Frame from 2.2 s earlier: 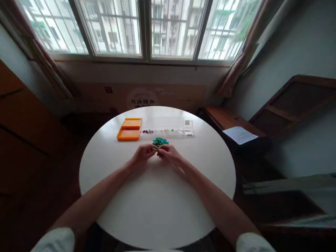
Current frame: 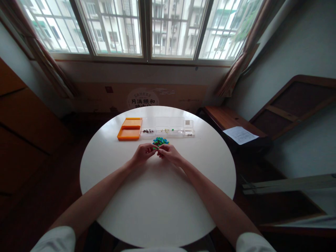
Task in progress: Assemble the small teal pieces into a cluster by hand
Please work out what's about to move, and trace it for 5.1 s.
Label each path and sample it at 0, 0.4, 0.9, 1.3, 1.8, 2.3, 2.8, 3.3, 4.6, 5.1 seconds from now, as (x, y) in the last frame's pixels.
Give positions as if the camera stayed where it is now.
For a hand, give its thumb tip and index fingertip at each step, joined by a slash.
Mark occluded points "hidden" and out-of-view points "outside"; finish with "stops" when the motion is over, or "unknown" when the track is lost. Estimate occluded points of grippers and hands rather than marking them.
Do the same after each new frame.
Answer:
small pale yellow piece: (158, 148) (158, 148) (160, 145) (172, 131) hidden hidden hidden hidden hidden hidden
right hand: (158, 149)/(157, 151) (157, 149)/(157, 152) (161, 145)/(161, 146) (171, 131)/(173, 130) (171, 136)/(170, 132) (169, 145)/(166, 143) (168, 145)/(166, 145) (165, 141)/(165, 142) (158, 149)/(157, 149) (158, 149)/(158, 149)

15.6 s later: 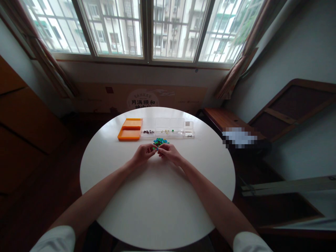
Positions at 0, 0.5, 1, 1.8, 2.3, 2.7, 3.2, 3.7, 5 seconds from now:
small teal piece: (158, 148) (157, 148) (157, 148) (157, 148) (157, 148) (157, 148) (158, 148) (158, 148) (132, 134)
left hand: (157, 150)/(158, 149) (157, 150)/(158, 148) (158, 150)/(157, 149) (158, 150)/(156, 150) (157, 151)/(158, 149) (157, 151)/(158, 149) (158, 151)/(159, 150) (158, 151)/(159, 150) (135, 134)/(134, 131)

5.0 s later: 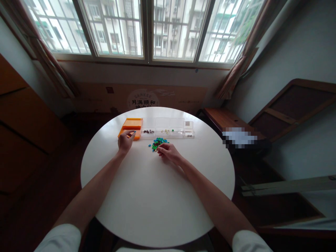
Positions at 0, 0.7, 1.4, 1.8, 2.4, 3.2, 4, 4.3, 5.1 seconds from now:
small yellow-green piece: hidden hidden (167, 146) (166, 146) (156, 149) stops
left hand: (135, 133)/(134, 131) (152, 147)/(153, 147) (153, 150)/(155, 149) stops
right hand: (157, 148)/(157, 150) (169, 140)/(167, 139) (168, 147)/(166, 146) (168, 147)/(165, 147) (155, 152)/(155, 150) stops

